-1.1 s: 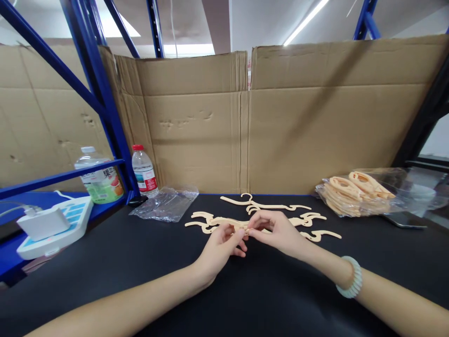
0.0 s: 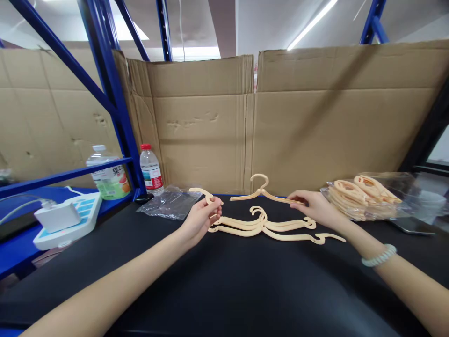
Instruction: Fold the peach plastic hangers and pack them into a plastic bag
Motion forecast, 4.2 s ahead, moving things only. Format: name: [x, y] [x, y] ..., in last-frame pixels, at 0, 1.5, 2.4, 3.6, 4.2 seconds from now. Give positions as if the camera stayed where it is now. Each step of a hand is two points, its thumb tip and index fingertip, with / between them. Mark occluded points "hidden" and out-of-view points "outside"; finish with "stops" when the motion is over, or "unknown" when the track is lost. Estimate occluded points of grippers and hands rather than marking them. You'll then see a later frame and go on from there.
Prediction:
peach plastic folding hanger: [260, 191] [265, 209] [266, 197] [262, 218] [262, 218]
left hand: [224, 201]/[220, 204] [222, 215]/[216, 213] [219, 213]/[215, 212] [253, 276]/[265, 256] [248, 259]/[255, 232]
right hand: [292, 205]/[289, 204] [296, 214]/[294, 213] [293, 214]/[286, 212] [300, 239]/[299, 241] [277, 236]/[275, 214]

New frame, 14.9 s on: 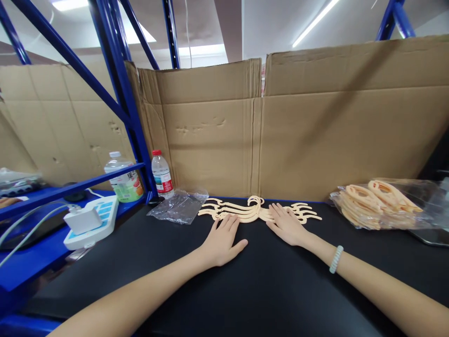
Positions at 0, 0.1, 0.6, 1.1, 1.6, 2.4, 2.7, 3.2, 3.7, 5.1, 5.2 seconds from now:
peach plastic folding hanger: [259, 216] [259, 216] [259, 216] [259, 216] [260, 212] [270, 211] [283, 200] [273, 209] [269, 210] [259, 209] [255, 207]
left hand: [247, 242]/[242, 221] [247, 242]/[242, 221] [246, 245]/[246, 224] [244, 245]/[249, 231] [250, 257]/[265, 247] [256, 253]/[261, 245] [244, 236]/[243, 225] [240, 223]/[231, 212] [241, 226]/[233, 207] [229, 219]/[232, 223] [229, 218]/[230, 223]
right hand: [267, 221]/[269, 207] [268, 221]/[268, 206] [272, 221]/[270, 219] [271, 220]/[272, 223] [273, 219]/[272, 221] [286, 224]/[284, 223] [296, 219]/[292, 213] [294, 228]/[281, 222] [293, 230]/[278, 221] [297, 218]/[294, 218] [294, 221]/[290, 219]

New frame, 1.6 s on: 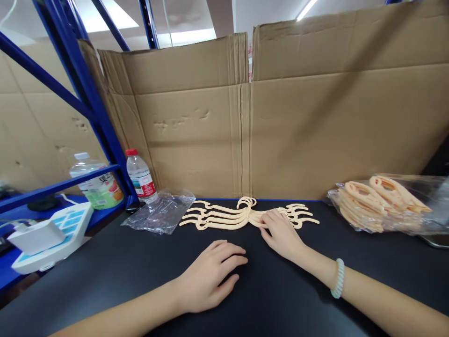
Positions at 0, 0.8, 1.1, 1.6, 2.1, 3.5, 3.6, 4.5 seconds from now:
peach plastic folding hanger: [249, 220] [257, 224] [273, 210] [261, 220] [257, 222] [244, 221] [239, 219] [243, 289]
left hand: [234, 277]/[252, 265] [240, 275]/[247, 263] [228, 251]/[229, 236] [223, 237]/[215, 221] [225, 240]/[219, 214] [212, 231]/[215, 235] [211, 230]/[214, 235] [236, 242]/[232, 245]
right hand: [264, 225]/[263, 228] [278, 234]/[276, 233] [289, 229]/[285, 221] [287, 240]/[272, 233] [285, 243]/[268, 232] [289, 229]/[286, 227] [286, 233]/[282, 229] [267, 244]/[275, 236]

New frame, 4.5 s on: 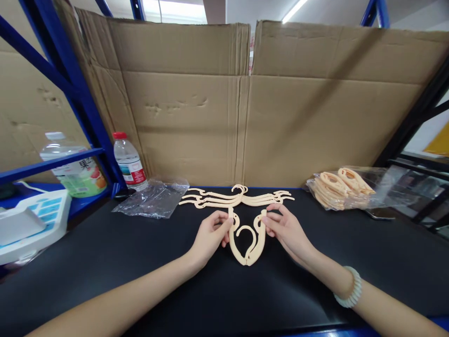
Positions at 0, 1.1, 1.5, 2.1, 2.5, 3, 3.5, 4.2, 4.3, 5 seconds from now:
peach plastic folding hanger: [248, 249] [244, 232] [245, 231] [251, 236] [245, 233] stops
left hand: [236, 218]/[232, 222] [239, 227]/[236, 222] [241, 230]/[242, 221] [244, 257]/[249, 227] [243, 251]/[246, 227] [241, 254]/[244, 222] [233, 243]/[241, 229] [230, 239]/[242, 228] [230, 239]/[242, 228] [223, 221]/[226, 215]
right hand: [263, 217]/[268, 212] [255, 245]/[243, 221] [256, 241]/[246, 229] [258, 240]/[248, 230] [257, 242]/[245, 228] [260, 237]/[249, 230] [260, 240]/[248, 232] [261, 239]/[247, 230] [260, 238]/[247, 230] [273, 212]/[265, 199]

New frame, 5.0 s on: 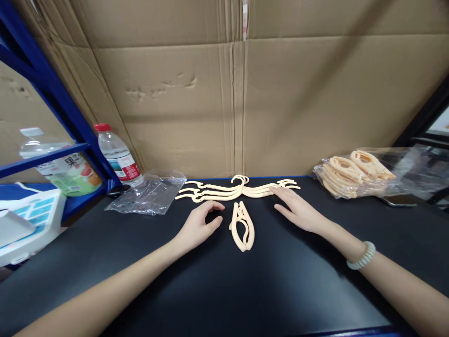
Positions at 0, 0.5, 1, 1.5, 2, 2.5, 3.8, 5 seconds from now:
peach plastic folding hanger: [242, 192] [242, 192] [242, 192] [243, 197] [244, 191] [261, 167] [244, 189] [247, 187]
left hand: [221, 217]/[225, 210] [222, 218]/[227, 212] [221, 213]/[227, 209] [225, 212]/[231, 209] [220, 210]/[223, 207] [219, 212]/[222, 203] [218, 201]/[220, 204] [221, 201]/[222, 203]
right hand: [276, 204]/[268, 191] [279, 200]/[271, 191] [282, 197]/[272, 190] [278, 198]/[275, 197] [280, 196]/[281, 200] [294, 185]/[292, 185] [290, 189]/[286, 189] [286, 191]/[281, 183]

